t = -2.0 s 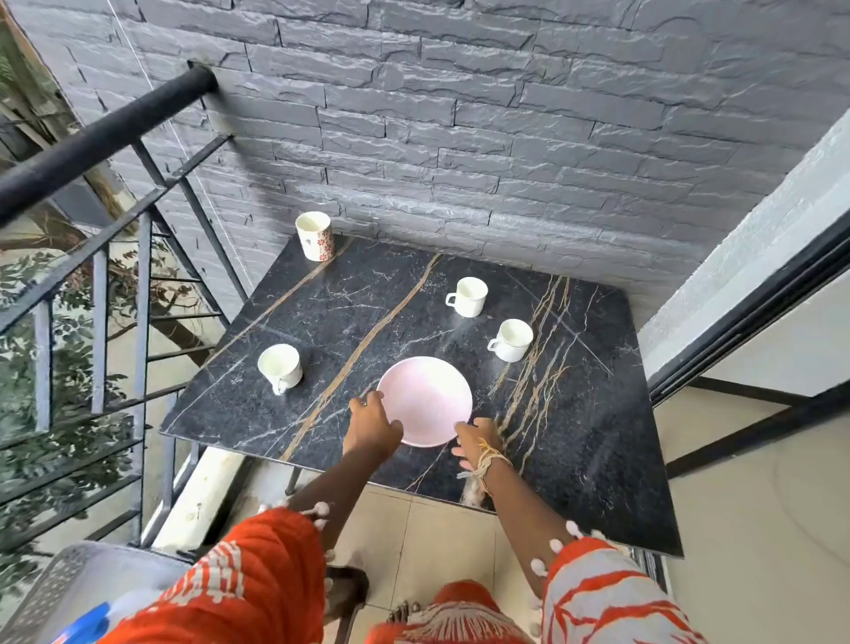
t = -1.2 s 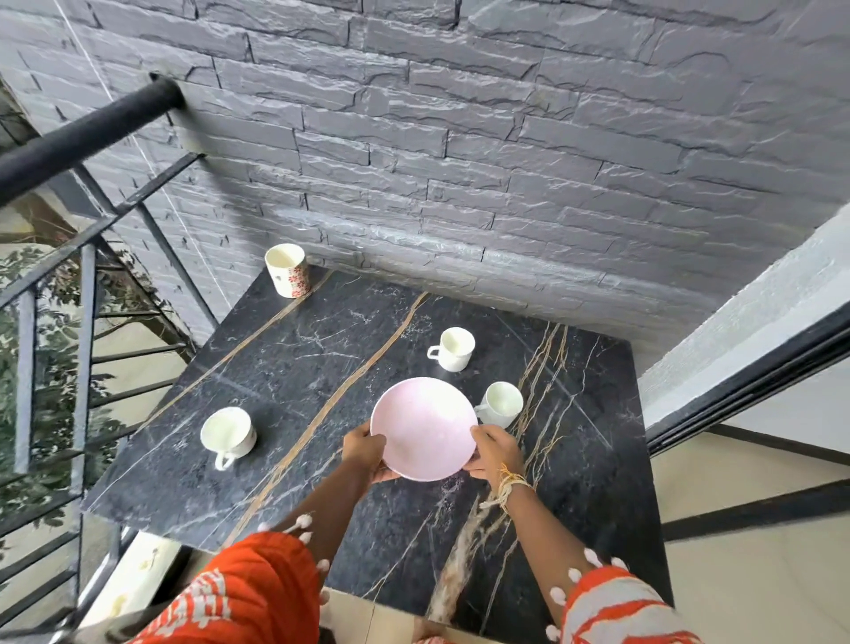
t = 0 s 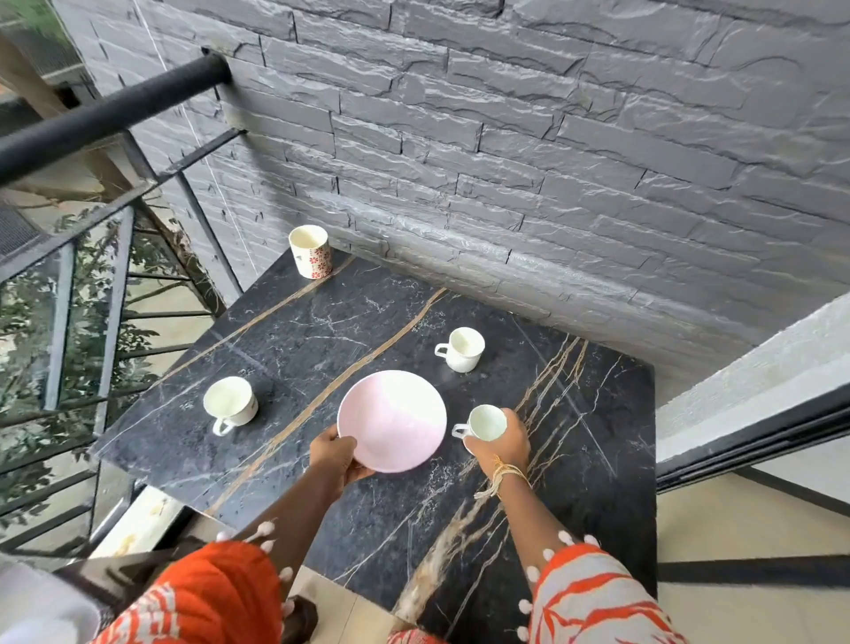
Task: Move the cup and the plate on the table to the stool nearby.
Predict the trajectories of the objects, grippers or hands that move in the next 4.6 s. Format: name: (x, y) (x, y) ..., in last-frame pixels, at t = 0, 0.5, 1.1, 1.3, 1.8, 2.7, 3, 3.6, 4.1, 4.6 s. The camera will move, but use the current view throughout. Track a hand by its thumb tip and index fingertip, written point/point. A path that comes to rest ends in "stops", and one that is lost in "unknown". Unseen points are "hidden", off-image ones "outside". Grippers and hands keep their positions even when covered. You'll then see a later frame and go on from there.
pink plate: (392, 421) (282, 513) outside outside outside outside stops
small white cup: (485, 426) (397, 500) (166, 625) outside outside hidden hidden hidden hidden hidden
small white cup: (231, 402) (231, 402) (231, 402) (231, 402) (231, 402) (231, 402) (231, 402) (231, 402) (259, 386) (374, 355)
left hand: (352, 455)/(352, 432) (200, 579)/(213, 548) outside outside outside outside (200, 536)/(201, 544) (251, 427)/(208, 428) (288, 392)/(250, 380) (388, 364)/(365, 345)
right hand: (461, 441)/(492, 417) (355, 523)/(397, 493) outside/(184, 593) outside/(146, 630) outside outside/(171, 609) (281, 524)/(279, 491) (358, 448)/(348, 444) (369, 420)/(362, 414) (438, 371)/(471, 374)

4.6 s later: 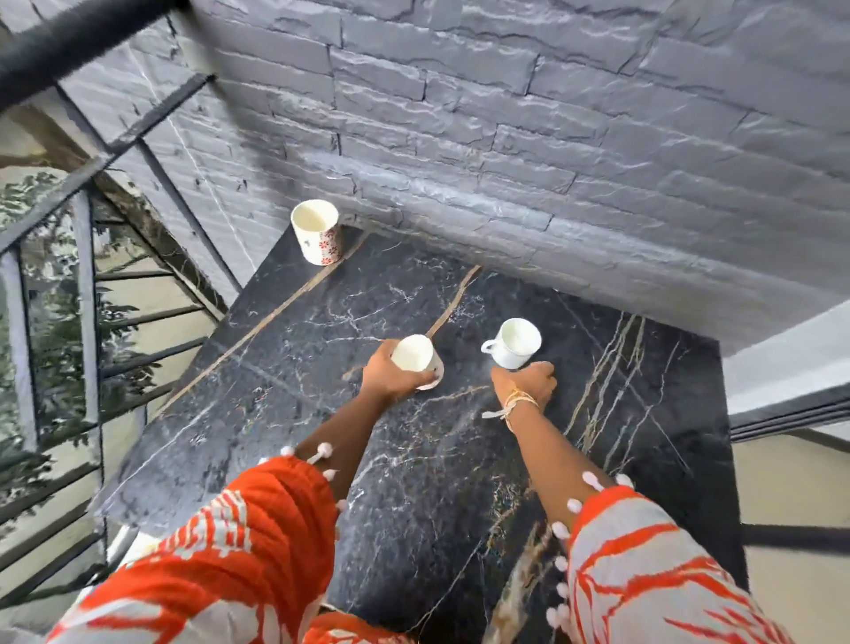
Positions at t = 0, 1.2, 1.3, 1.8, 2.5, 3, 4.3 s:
small white cup: (417, 360) (311, 557) (279, 597) outside outside outside outside
small white cup: (515, 343) (420, 516) (397, 549) outside outside outside hidden
left hand: (437, 372)/(403, 347) (331, 570)/(299, 551) (296, 629)/(257, 607) outside outside outside outside
right hand: (492, 373)/(528, 372) (404, 552)/(417, 497) (375, 598)/(388, 536) outside outside outside outside

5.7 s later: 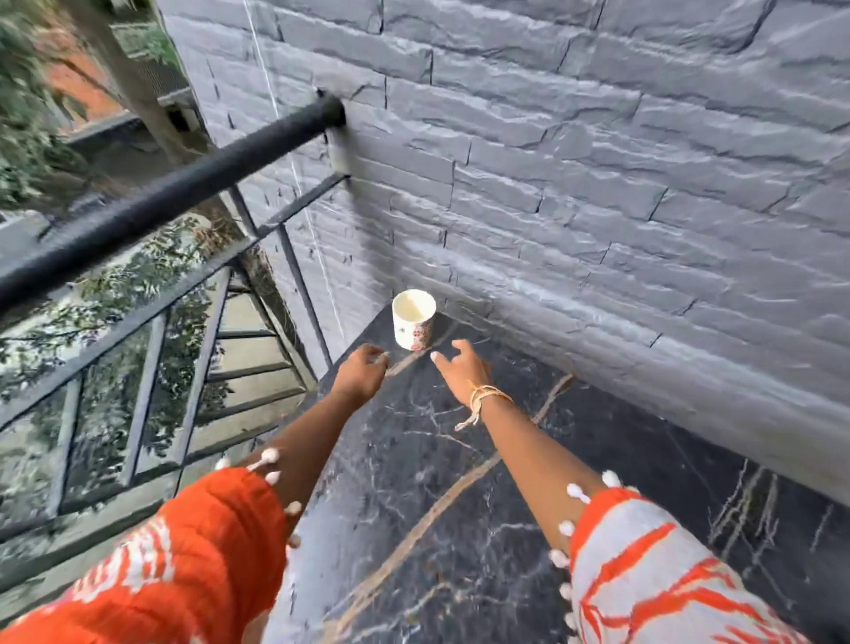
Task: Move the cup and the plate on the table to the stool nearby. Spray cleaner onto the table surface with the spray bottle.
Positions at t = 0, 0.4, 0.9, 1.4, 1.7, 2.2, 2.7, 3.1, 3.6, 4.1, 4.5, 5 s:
mug with red floral pattern: (413, 319) (415, 319) (421, 331) (439, 432) (439, 578) outside outside outside outside outside outside outside
left hand: (389, 356)/(381, 356) (409, 379)/(380, 359) (407, 392)/(379, 352) (404, 430)/(401, 430) (408, 573)/(417, 577) outside outside outside outside outside outside outside
right hand: (429, 353)/(451, 342) (398, 333)/(439, 303) (400, 338)/(433, 317) (415, 459)/(451, 421) (413, 631)/(450, 558) outside outside outside outside outside outside outside

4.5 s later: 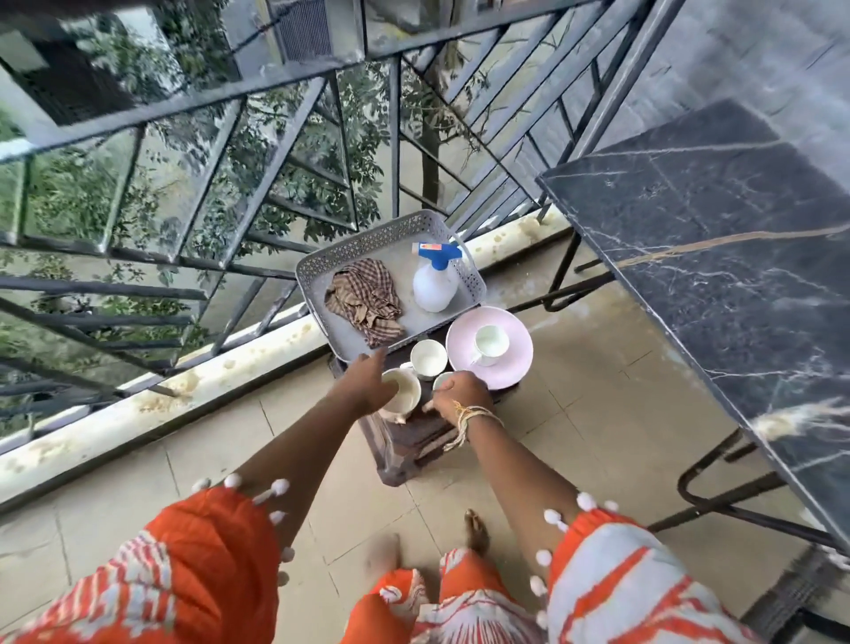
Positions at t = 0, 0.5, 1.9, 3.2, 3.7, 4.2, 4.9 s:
spray bottle with blue nozzle: (434, 280) (434, 280) (635, 366) outside outside outside outside
left hand: (395, 383)/(382, 347) (419, 318)/(408, 294) (601, 309)/(594, 278) outside outside outside outside
right hand: (439, 392)/(440, 399) (437, 296)/(454, 280) (695, 310)/(698, 325) outside outside outside outside

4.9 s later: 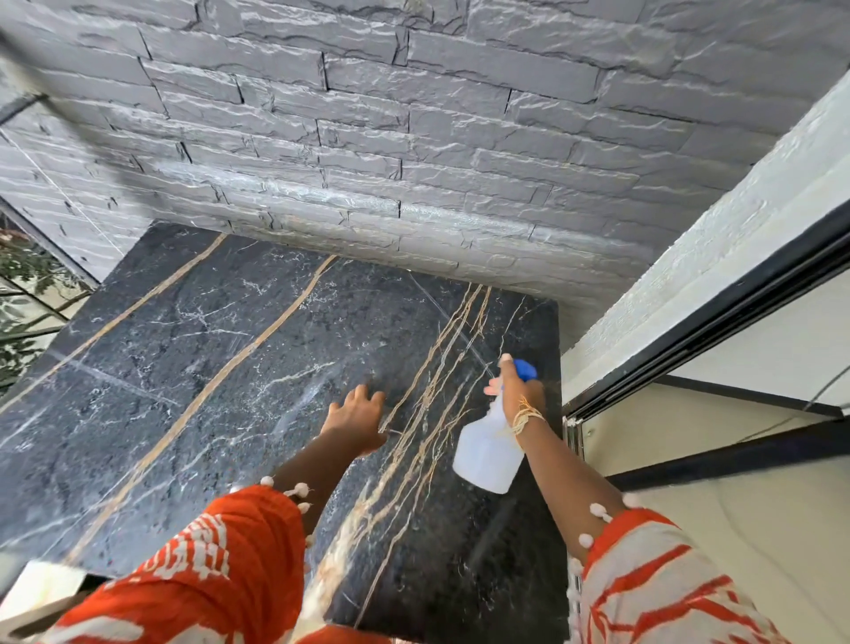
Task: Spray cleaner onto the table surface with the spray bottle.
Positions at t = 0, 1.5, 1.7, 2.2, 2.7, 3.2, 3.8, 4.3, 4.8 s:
spray bottle with blue nozzle: (494, 437) (434, 600) (406, 636) outside outside outside outside outside outside
left hand: (389, 437)/(379, 397) (343, 579)/(338, 511) (323, 608)/(316, 535) (339, 638)/(339, 562) outside/(337, 571) outside/(314, 596) outside/(349, 628) outside outside
right hand: (500, 359)/(490, 378) (438, 487)/(422, 502) (400, 512)/(385, 524) (502, 555)/(483, 570) (489, 591)/(474, 595) (385, 599)/(371, 622) outside outside outside

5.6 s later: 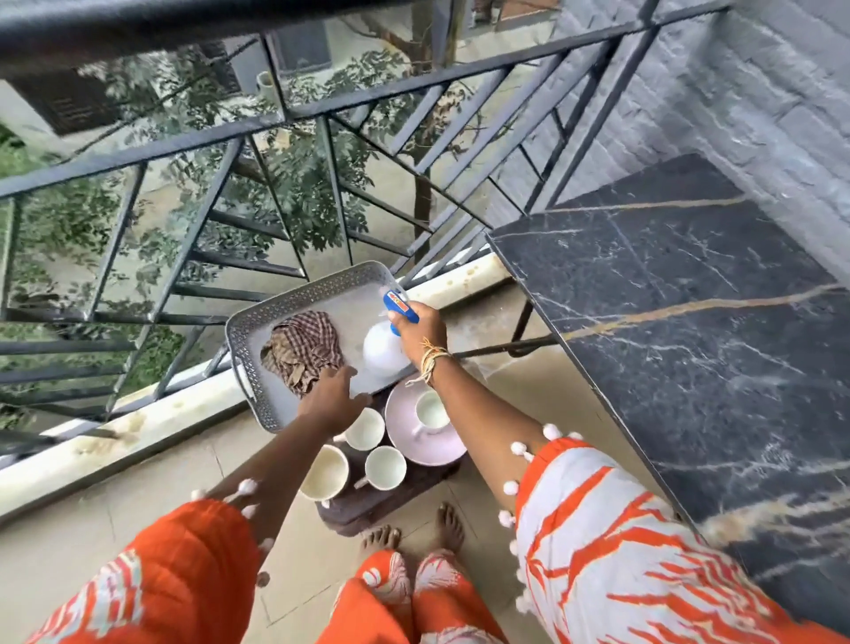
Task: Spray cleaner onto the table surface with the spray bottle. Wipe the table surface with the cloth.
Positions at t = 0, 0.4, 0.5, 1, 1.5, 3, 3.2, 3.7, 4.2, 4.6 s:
brown checkered cloth: (303, 349) (297, 345) (298, 348) (301, 347) (317, 368) (830, 480) outside outside outside outside
left hand: (364, 392)/(352, 369) (338, 375)/(322, 364) (339, 376)/(319, 363) (316, 369)/(314, 357) (293, 372)/(302, 370) outside outside outside outside outside
right hand: (393, 315)/(394, 317) (369, 331)/(371, 327) (369, 334)/(370, 326) (365, 339)/(376, 319) (355, 353)/(348, 372) outside outside outside outside outside

